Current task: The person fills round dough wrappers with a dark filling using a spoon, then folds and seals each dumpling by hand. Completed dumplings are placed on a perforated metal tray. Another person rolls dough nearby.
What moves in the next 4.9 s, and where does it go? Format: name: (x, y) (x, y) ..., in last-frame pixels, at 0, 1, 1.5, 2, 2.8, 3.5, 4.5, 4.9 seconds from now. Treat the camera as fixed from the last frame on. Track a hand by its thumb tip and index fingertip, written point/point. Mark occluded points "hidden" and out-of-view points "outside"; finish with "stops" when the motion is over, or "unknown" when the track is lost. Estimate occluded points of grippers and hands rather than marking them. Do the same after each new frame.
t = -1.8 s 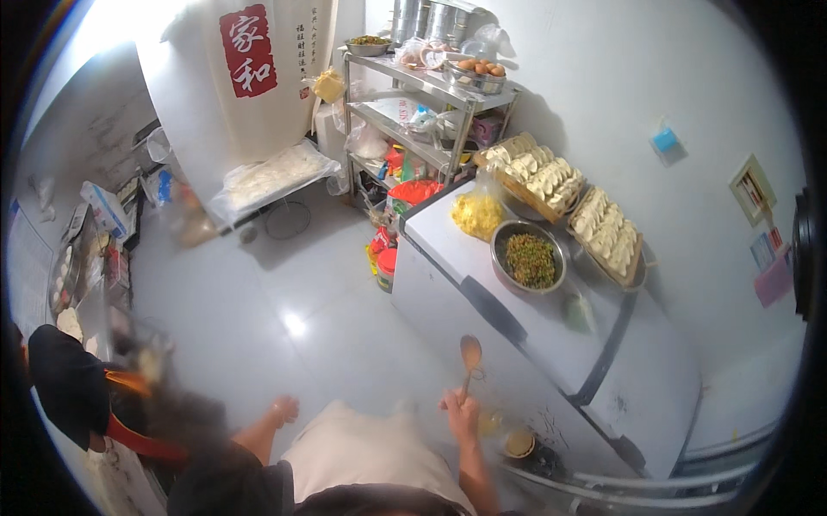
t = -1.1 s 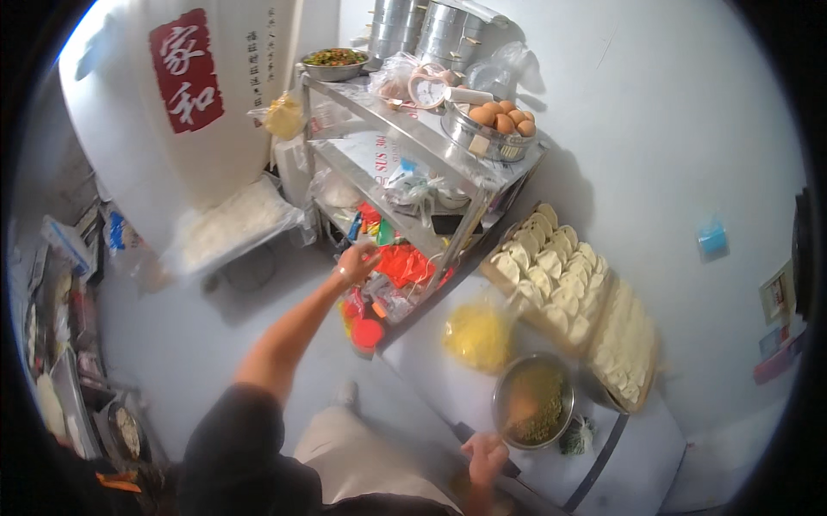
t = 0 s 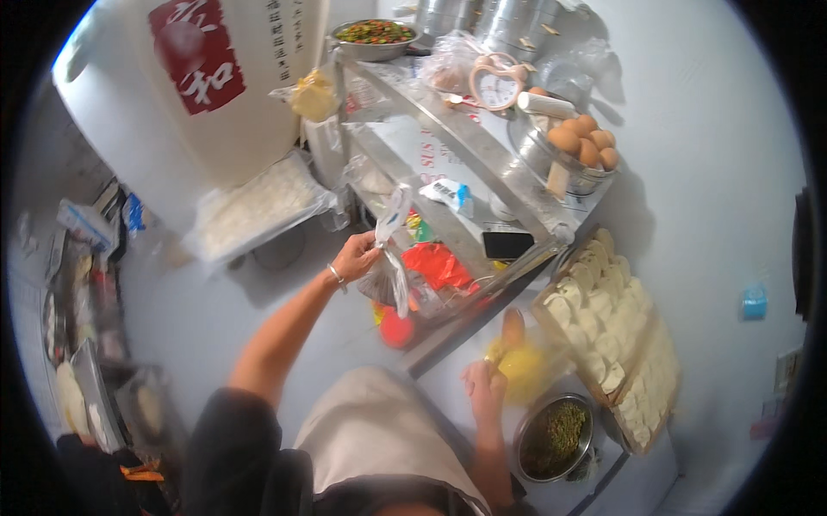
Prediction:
wooden spoon: (509, 337) (143, 284) (88, 273) (60, 293) (57, 353) (69, 348) (60, 354) (62, 344)
clear plastic bag of dark filling: (390, 268) (148, 363) (102, 341) (72, 339) (70, 369) (78, 364) (70, 359) (72, 355)
left hand: (384, 247)/(390, 245) (137, 356)/(139, 353) (103, 360)/(104, 354) (81, 374)/(84, 370) (82, 387)/(85, 386) (87, 394)/(86, 392) (84, 378)/(86, 382) (83, 378)/(86, 378)
right hand: (475, 366)/(467, 376) (161, 335)/(160, 332) (104, 306)/(105, 306) (71, 308)/(72, 309) (67, 356)/(65, 353) (77, 342)/(77, 344) (64, 344)/(67, 346) (66, 338)/(69, 340)

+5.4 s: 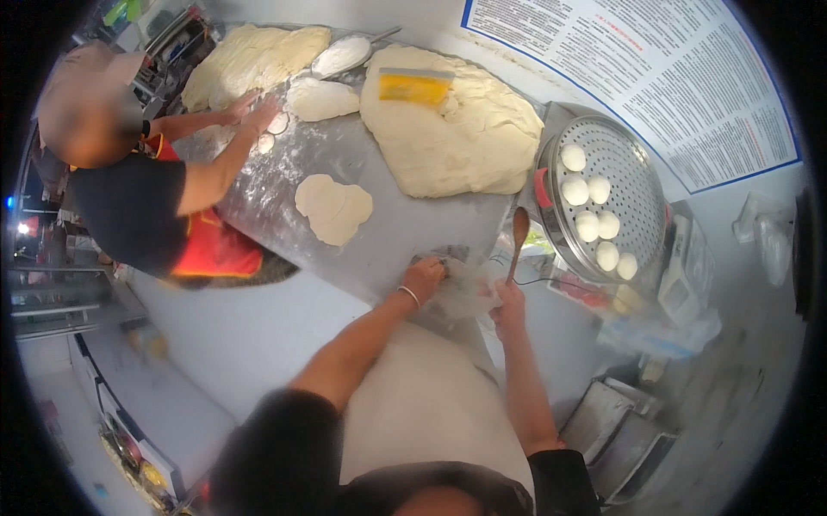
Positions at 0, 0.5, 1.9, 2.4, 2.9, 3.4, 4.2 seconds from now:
wooden spoon: (517, 244) (477, 195) (521, 218) (499, 212) (520, 241) (423, 214) (456, 261)
clear plastic bag of dark filling: (463, 284) (433, 272) (435, 272) (442, 271) (437, 274) (427, 264) (431, 262)
left hand: (439, 274)/(439, 273) (404, 247)/(404, 241) (379, 239)/(400, 244) (398, 251)/(397, 259) (383, 244)/(399, 241) (398, 246)/(404, 246) (391, 245)/(400, 245)
right hand: (500, 282)/(491, 283) (460, 250)/(452, 250) (499, 251)/(496, 249) (501, 244)/(494, 258) (497, 276)/(508, 283) (452, 250)/(461, 243) (488, 290)/(489, 293)

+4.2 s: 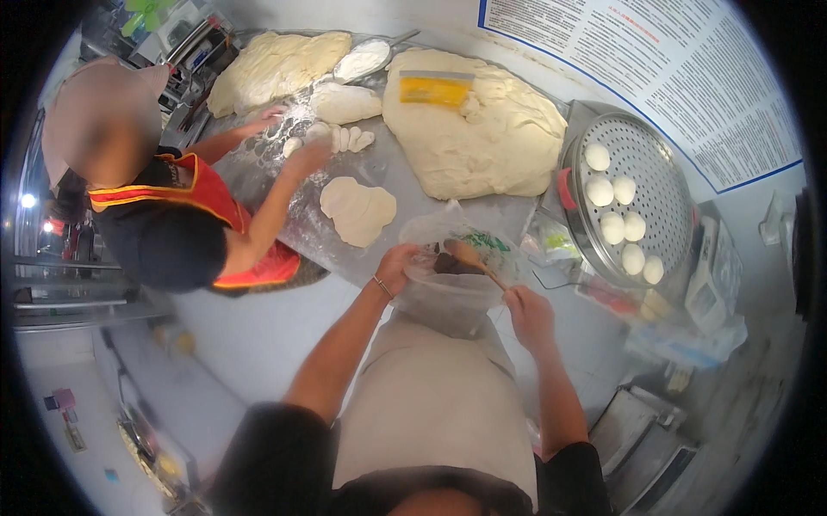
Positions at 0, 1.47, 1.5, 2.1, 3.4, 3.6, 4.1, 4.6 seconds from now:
wooden spoon: (478, 263) (502, 302) (504, 303) (510, 244) (487, 266) (495, 303) (495, 285) (500, 291)
clear plastic bag of dark filling: (455, 264) (453, 284) (455, 285) (462, 267) (467, 260) (469, 263) stops
left hand: (415, 247)/(423, 247) (432, 275)/(440, 272) (432, 274)/(440, 272) (409, 247)/(426, 252) (442, 294)/(438, 291) (445, 298)/(440, 295) (431, 289)/(430, 289) (443, 291)/(444, 290)
right hand: (509, 293)/(511, 296) (528, 320)/(526, 312) (528, 322)/(525, 315) (533, 271)/(532, 268) (526, 289)/(516, 280) (531, 321)/(521, 313) (525, 318)/(519, 308) (531, 317)/(523, 305)

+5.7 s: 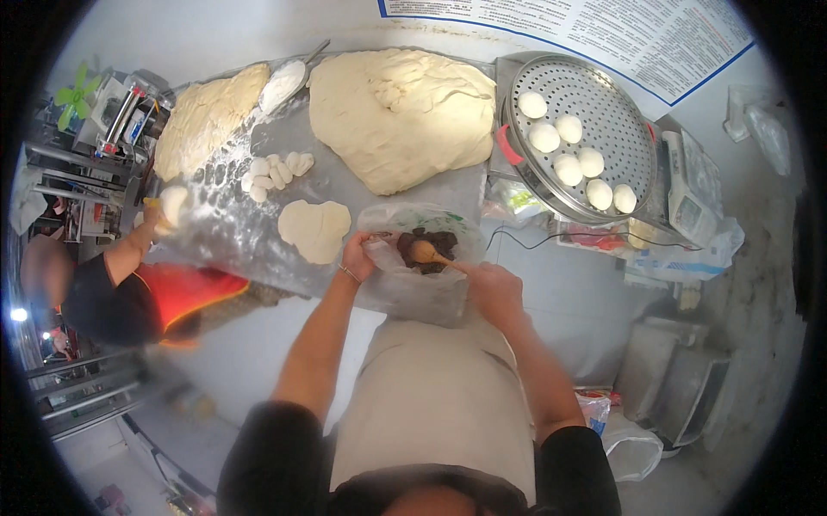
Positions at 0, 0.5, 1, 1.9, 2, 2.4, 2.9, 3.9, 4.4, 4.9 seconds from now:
wooden spoon: (438, 258) (434, 252) (442, 263) (440, 275) (446, 273) (444, 266) (450, 269) (425, 273) (448, 249) (434, 247)
round dough wrapper: hidden hidden hidden hidden (303, 218) (306, 220) (306, 219) (385, 305) (386, 300) (394, 279)
left hand: (367, 231)/(387, 227) (364, 232)/(382, 225) (395, 267)/(394, 266) (331, 263)/(328, 256) (325, 261)/(321, 252) (300, 225)/(289, 220) (298, 218)/(292, 218) (375, 299)/(384, 286) (376, 297)/(383, 283) (384, 274)/(396, 262)
right hand: (476, 279)/(462, 267) (470, 270)/(455, 258) (477, 289)/(463, 274) (478, 299)/(469, 287) (482, 297)/(471, 285) (487, 292)/(479, 280) (487, 301)/(482, 287) (458, 293)/(444, 278) (484, 278)/(468, 257) (455, 285)/(450, 258)

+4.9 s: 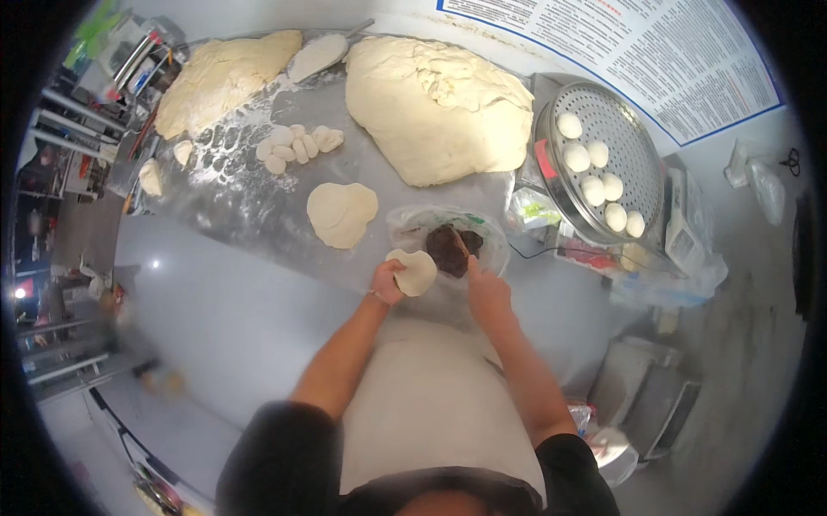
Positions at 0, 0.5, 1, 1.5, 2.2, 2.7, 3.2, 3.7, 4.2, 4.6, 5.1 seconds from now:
wooden spoon: (461, 245) (453, 262) (459, 266) (473, 266) (467, 260) (472, 256) (465, 253) (466, 279) (467, 309) (467, 309) hidden
round dough wrapper: (412, 272) (413, 268) (379, 271) (433, 253) (435, 247) (419, 241) (411, 241) (431, 257) (447, 267) (459, 267) (465, 273)
left hand: (400, 266)/(413, 256) (402, 259)/(418, 251) (371, 261)/(383, 254) (408, 232)/(432, 227) (408, 230)/(434, 223) (392, 227)/(415, 216) (390, 226)/(408, 218) (416, 238)/(426, 232) (438, 245)/(446, 239) (459, 251)/(469, 248) (473, 257)/(480, 256)
right hand: (478, 284)/(475, 258) (461, 296)/(460, 275) (473, 292)/(465, 279) (497, 302)/(488, 283) (498, 301)/(492, 284) (511, 296)/(503, 278) (489, 287)/(479, 266) (458, 282)/(454, 263) (474, 273)/(474, 258) (482, 264)/(481, 257) (483, 265)/(483, 257)

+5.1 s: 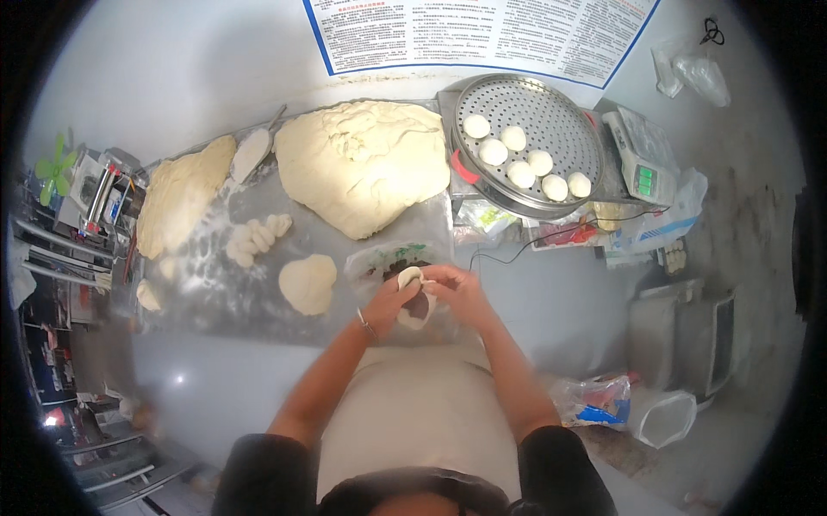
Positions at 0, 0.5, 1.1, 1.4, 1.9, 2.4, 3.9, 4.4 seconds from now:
round dough wrapper: (413, 297) (416, 297) (433, 300) (437, 299) (436, 289) (442, 295) (432, 279) (408, 294)
left hand: (418, 281)/(429, 278) (416, 277)/(430, 268) (426, 279)/(438, 279) (428, 274)/(441, 271) (422, 275)/(436, 270) (433, 259)/(450, 268) (414, 265)/(432, 257) (382, 285)/(394, 272)
right hand: (429, 284)/(427, 277) (437, 285)/(435, 281) (445, 291)/(445, 282) (452, 292)/(451, 283) (451, 288)/(454, 282) (453, 288)/(452, 284) (443, 275)/(437, 264) (423, 295)/(406, 273)

